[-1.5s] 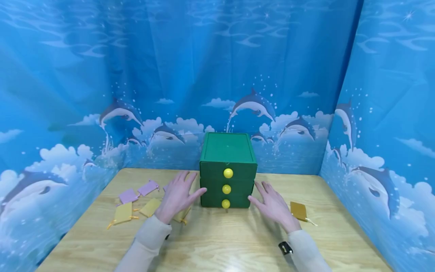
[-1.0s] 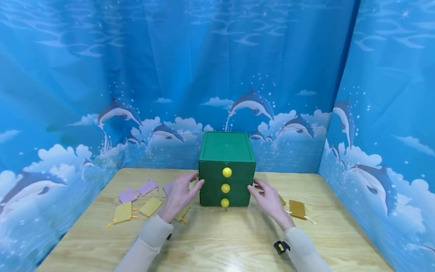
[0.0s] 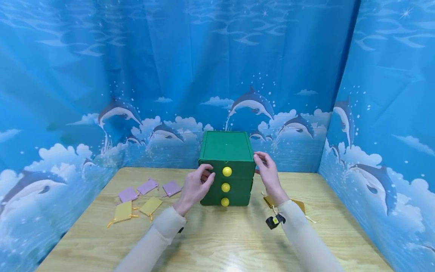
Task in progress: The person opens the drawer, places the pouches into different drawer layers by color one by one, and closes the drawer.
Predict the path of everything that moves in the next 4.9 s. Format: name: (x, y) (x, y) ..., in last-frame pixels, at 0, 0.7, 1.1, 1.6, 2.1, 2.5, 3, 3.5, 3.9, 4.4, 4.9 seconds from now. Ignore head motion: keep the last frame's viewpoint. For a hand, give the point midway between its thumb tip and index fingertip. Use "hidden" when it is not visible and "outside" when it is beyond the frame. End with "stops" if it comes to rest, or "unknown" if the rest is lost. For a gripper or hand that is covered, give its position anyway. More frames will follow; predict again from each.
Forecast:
green drawer with yellow knob: (227, 169) (227, 169) (227, 170) (228, 173) (227, 175) (227, 177) (227, 179) (228, 182) (228, 184) stops
left hand: (214, 172) (231, 172) (230, 172) (231, 176) (230, 179) (230, 181) (230, 184) (230, 188) (230, 191) stops

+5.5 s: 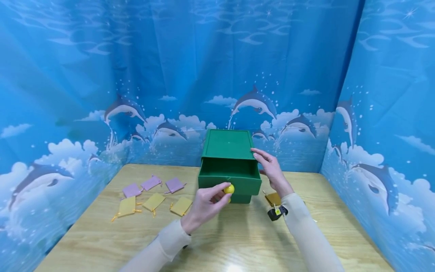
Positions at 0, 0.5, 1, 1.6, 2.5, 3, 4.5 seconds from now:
yellow drawstring pouch: (181, 206) (181, 206) (181, 206) (181, 206) (181, 206) (181, 206) (185, 198)
left hand: (231, 191) (218, 189) (205, 188) (195, 186) (184, 199) (178, 205) (179, 194)

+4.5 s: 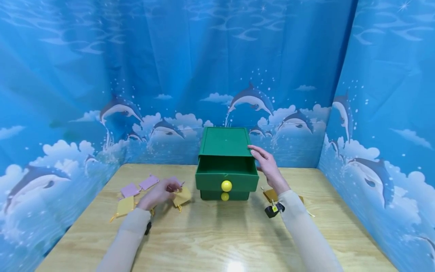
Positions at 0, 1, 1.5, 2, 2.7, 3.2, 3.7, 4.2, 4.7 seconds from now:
yellow drawstring pouch: (182, 196) (183, 178) (183, 168) (186, 154) (194, 145) (212, 149) (220, 154) (229, 159) (233, 164)
left hand: (177, 193) (179, 171) (177, 160) (179, 146) (184, 140) (200, 147) (211, 152) (220, 155) (225, 160)

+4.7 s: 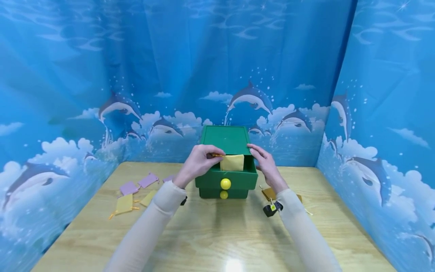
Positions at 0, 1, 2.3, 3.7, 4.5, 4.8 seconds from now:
yellow drawstring pouch: (232, 162) (237, 168) stops
left hand: (224, 158) (229, 165) (224, 154) (194, 160) (174, 167) (168, 170)

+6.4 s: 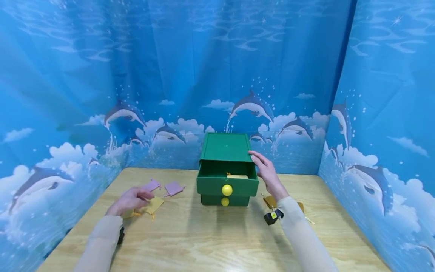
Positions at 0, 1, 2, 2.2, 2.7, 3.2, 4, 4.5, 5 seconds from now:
yellow drawstring pouch: (154, 205) (156, 206) (157, 201) (159, 196) (168, 191) (176, 183) (182, 166) (184, 159) (190, 153)
left hand: (149, 202) (151, 207) (153, 200) (154, 195) (163, 185) (172, 176) (172, 165) (174, 161) (178, 153)

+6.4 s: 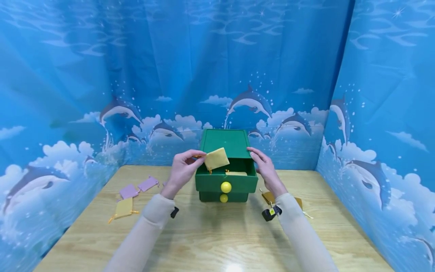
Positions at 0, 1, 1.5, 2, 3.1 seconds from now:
yellow drawstring pouch: (216, 159) (224, 169) (224, 173) stops
left hand: (205, 156) (214, 164) (213, 162) (207, 161) (171, 170)

